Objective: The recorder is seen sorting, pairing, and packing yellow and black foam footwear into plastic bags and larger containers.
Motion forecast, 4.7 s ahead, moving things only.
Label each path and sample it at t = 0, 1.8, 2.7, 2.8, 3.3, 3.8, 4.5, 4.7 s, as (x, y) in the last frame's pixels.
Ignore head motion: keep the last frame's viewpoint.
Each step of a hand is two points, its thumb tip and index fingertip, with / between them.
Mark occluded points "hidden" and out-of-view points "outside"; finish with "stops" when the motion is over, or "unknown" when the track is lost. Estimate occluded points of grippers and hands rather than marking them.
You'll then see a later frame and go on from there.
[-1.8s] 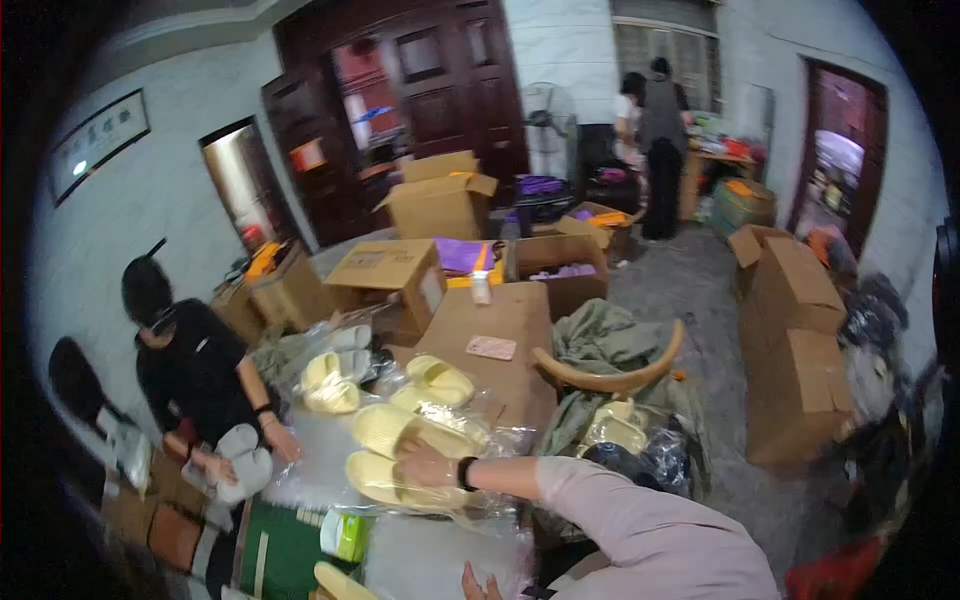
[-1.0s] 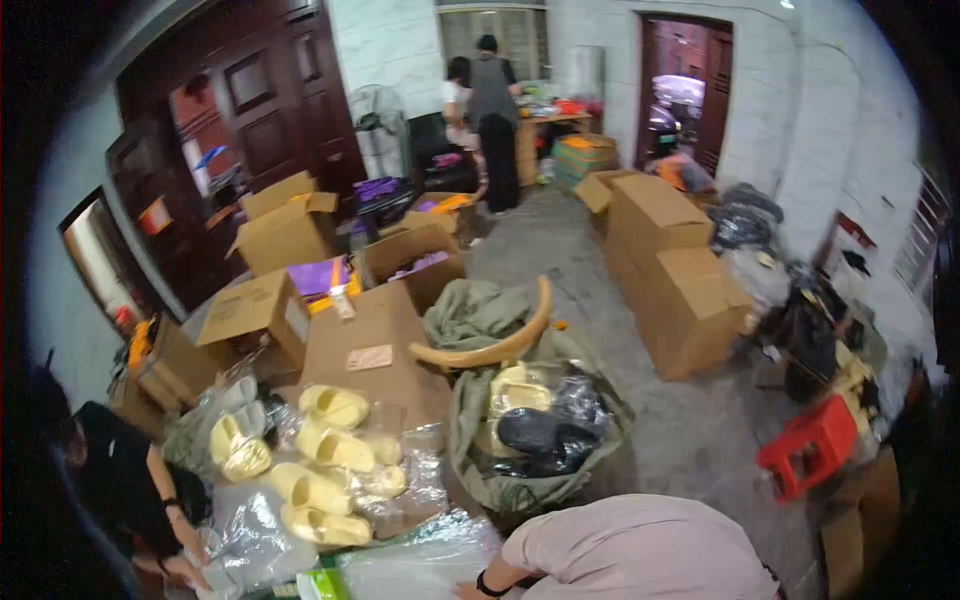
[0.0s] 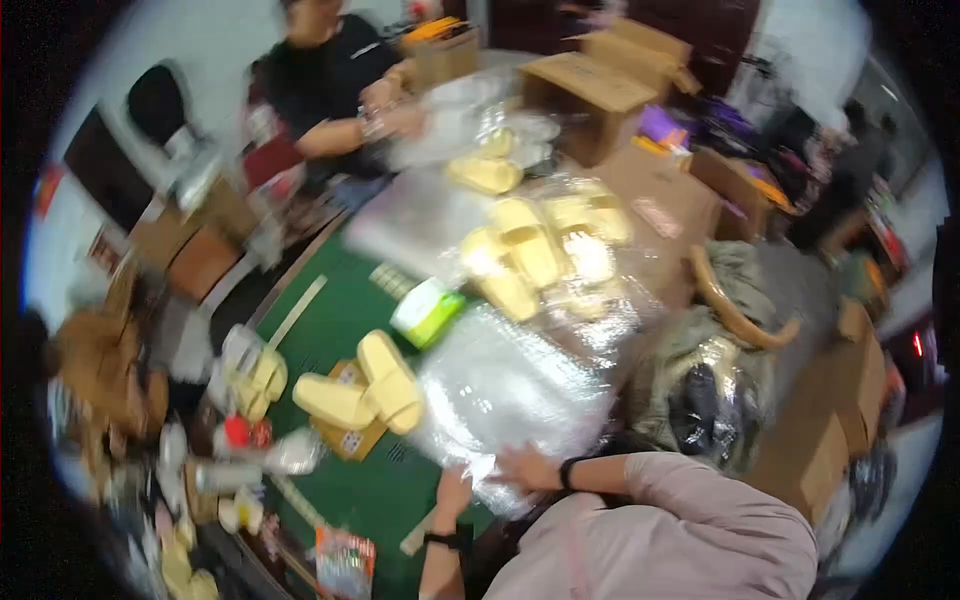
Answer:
pair of yellow slippers: (365, 388) (488, 403) (492, 371) (495, 373) (579, 399) (609, 432) (620, 454) (615, 462)
clear plastic bag: (507, 397) (507, 397) (507, 397) (507, 397) (507, 397) (492, 394) (487, 404) (484, 401)
left hand: (467, 477)/(459, 461) (500, 433)/(498, 424) (545, 471)/(534, 453) (544, 468)/(532, 453) (530, 459)/(524, 450) (507, 468)/(498, 463) (541, 469)/(536, 459) (532, 457)/(527, 451)
right hand: (523, 493)/(491, 480) (565, 455)/(560, 450) (490, 386)/(489, 360) (490, 380)/(490, 355) (587, 388)/(574, 392) (616, 411)/(606, 421) (629, 436)/(616, 446) (624, 445)/(611, 456)

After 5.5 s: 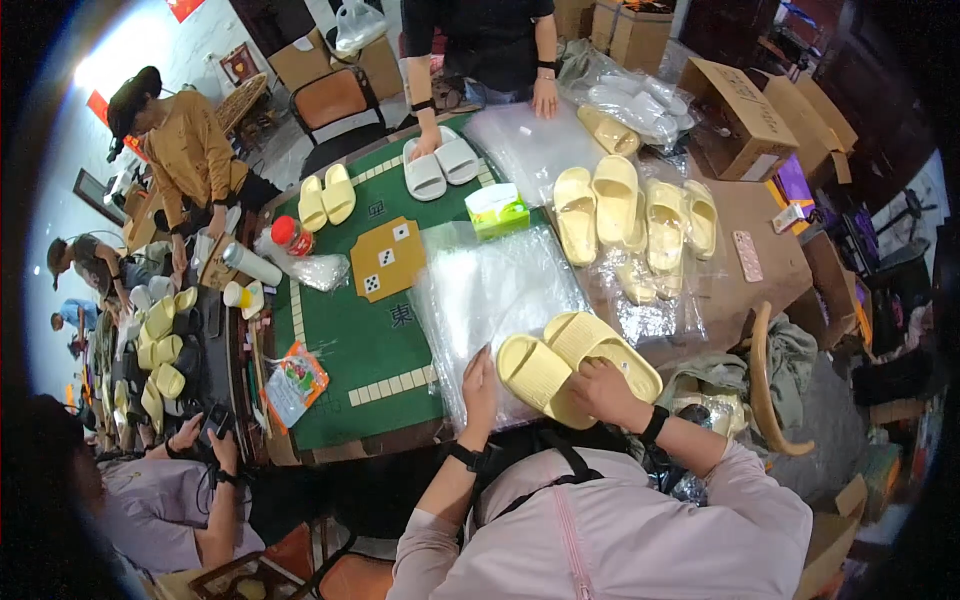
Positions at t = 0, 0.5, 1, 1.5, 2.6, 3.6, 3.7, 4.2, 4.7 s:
pair of yellow slippers: (574, 371) (556, 358) (533, 347) (525, 336) (516, 373) (501, 305) (509, 295) (573, 254) (586, 216)
clear plastic bag: (492, 307) (489, 284) (465, 281) (435, 299) (400, 312) (498, 328) (505, 319) (581, 274) (589, 226)
left hand: (493, 363)/(492, 347) (530, 384)/(543, 365) (497, 368)/(502, 338) (505, 364)/(506, 330) (444, 347)/(452, 321) (539, 421)/(562, 394) (550, 429)/(576, 403) (499, 372)/(501, 360) (497, 397)/(501, 373)
right hand: (576, 398)/(574, 385) (548, 391)/(551, 375) (529, 373)/(534, 361) (519, 372)/(521, 356) (529, 403)/(523, 393) (489, 330)/(494, 315) (502, 317)/(507, 303) (567, 282)/(573, 261) (595, 329)/(611, 313)

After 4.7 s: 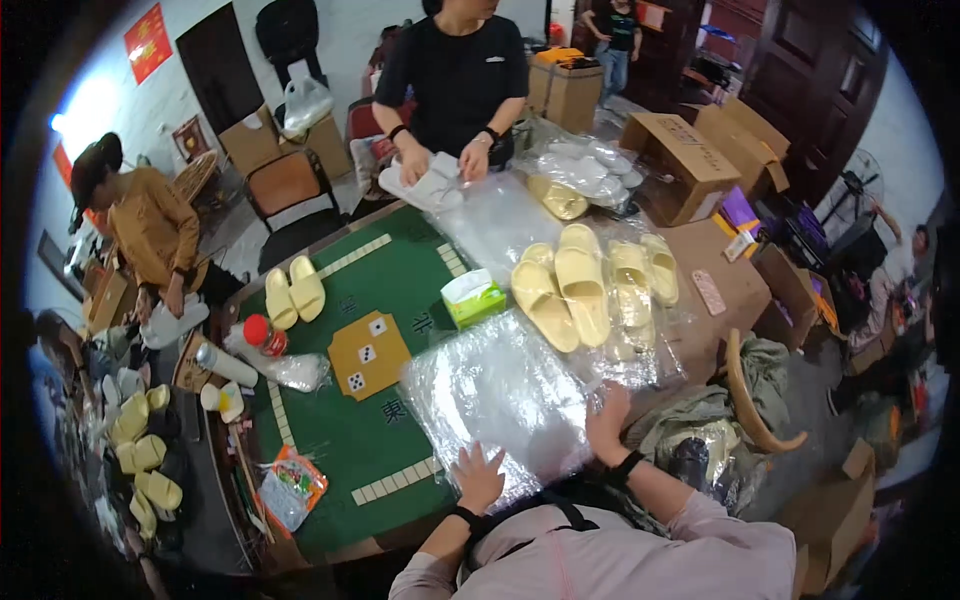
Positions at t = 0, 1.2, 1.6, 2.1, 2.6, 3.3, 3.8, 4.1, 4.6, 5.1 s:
pair of yellow slippers: (564, 289) (564, 289) (564, 289) (582, 272) (611, 286) (815, 248) (741, 447) (702, 490) (665, 474) (709, 469)
bagged pair of yellow slippers: (643, 276) (643, 276) (643, 276) (652, 255) (672, 264) (835, 304) (772, 475) (743, 497) (712, 497) (740, 497)
clear plastic bag: (570, 300) (570, 300) (570, 300) (591, 283) (621, 300) (811, 283) (739, 465) (702, 500) (664, 486) (713, 476)
large green woven sack: (702, 457) (702, 457) (702, 457) (702, 457) (702, 457) (702, 457) (661, 480) (693, 482) (694, 489) (680, 483)
left hand: (502, 474)/(503, 451) (477, 479)/(475, 462) (543, 432)/(543, 419) (562, 452)/(562, 434) (581, 463)/(580, 446) (656, 484)/(642, 447) (641, 425)/(642, 422) (641, 424)/(644, 428) (639, 436)/(635, 436) (622, 410)/(622, 409)
right hand: (593, 397)/(605, 379) (538, 370)/(564, 337) (606, 295)/(627, 285) (639, 268)/(634, 271) (677, 286)/(666, 283) (851, 319)/(833, 299) (729, 497)/(738, 483) (682, 537)/(697, 528) (625, 509)/(625, 520) (720, 519)/(724, 518)

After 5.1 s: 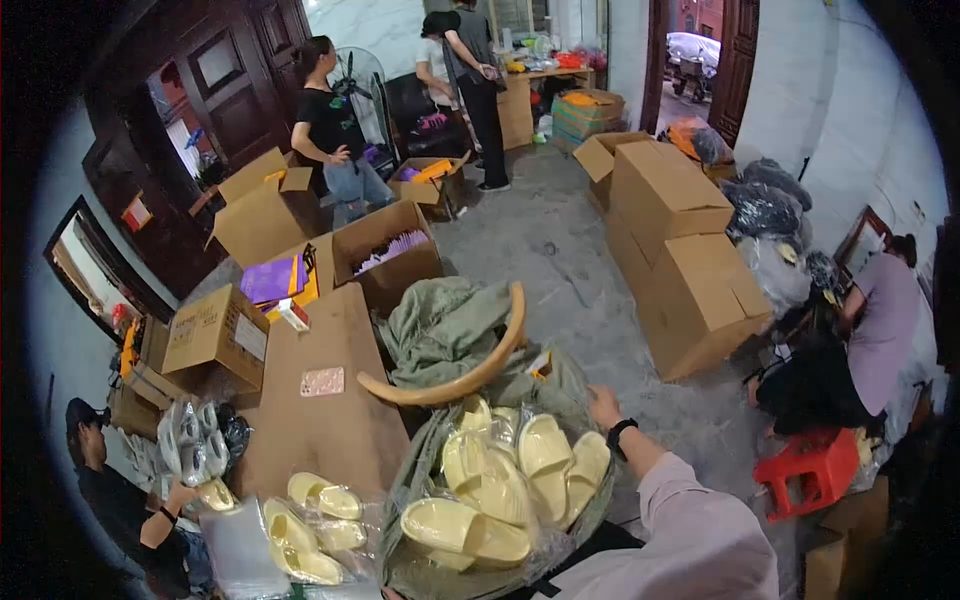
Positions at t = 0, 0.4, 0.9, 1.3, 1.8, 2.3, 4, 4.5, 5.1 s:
bagged pair of yellow slippers: (300, 546) (300, 546) (300, 546) (300, 546) (300, 546) (300, 546) (495, 511) (463, 494) (471, 492)
bagged pair of yellow slippers: (330, 513) (330, 513) (330, 513) (330, 513) (330, 513) (319, 517) (511, 453) (477, 427) (478, 424)
large green woven sack: (502, 487) (491, 482) (512, 461) (502, 458) (501, 476) (516, 467) (483, 471) (485, 456) (480, 472)
left hand: (380, 584)/(387, 568) (379, 587)/(386, 573) (387, 582)/(388, 573) (347, 561)/(360, 550) (391, 565)/(387, 560) (470, 568)/(459, 564) (416, 570)/(422, 556) (417, 570)/(419, 555) (443, 560)/(420, 553)
right hand: (577, 406)/(580, 394) (563, 435)/(568, 432) (636, 337)/(632, 338) (623, 287)/(631, 290) (460, 392)/(452, 382) (295, 515)/(280, 484) (570, 489)/(560, 490) (497, 469)/(498, 473) (503, 473)/(500, 463)

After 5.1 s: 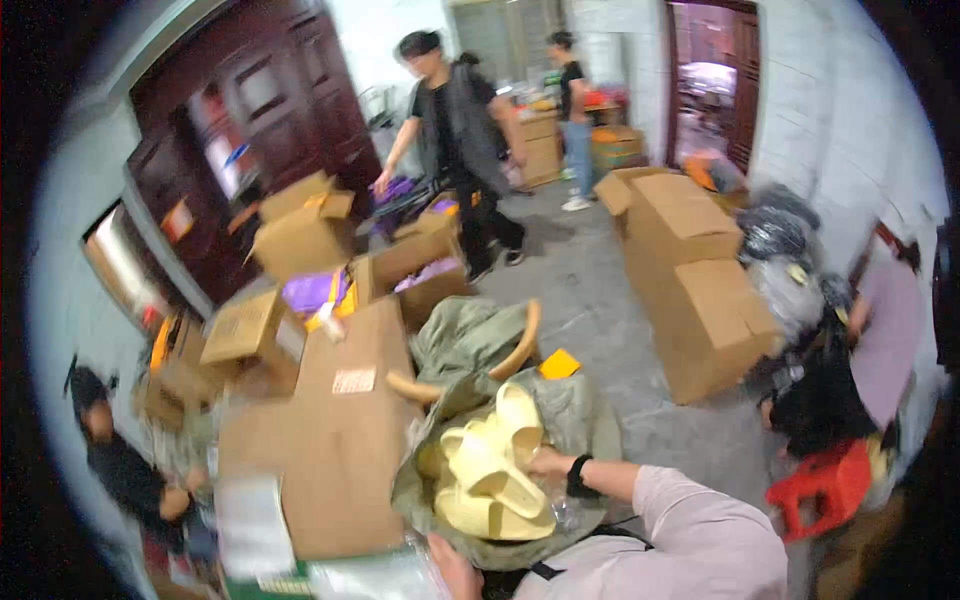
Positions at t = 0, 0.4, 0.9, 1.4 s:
bagged pair of yellow slippers: (492, 483) (502, 463) (492, 459) (509, 469)
bagged pair of yellow slippers: (507, 424) (528, 409) (535, 428) (550, 437)
large green woven sack: (502, 468) (497, 468) (477, 513) (500, 525)
left hand: (455, 533)/(435, 525) (523, 536)/(512, 542) (532, 532)/(533, 529) (508, 550)/(507, 542)
right hand: (524, 467)/(523, 459) (538, 454)/(540, 459) (520, 483)/(520, 488) (563, 511)/(552, 502)

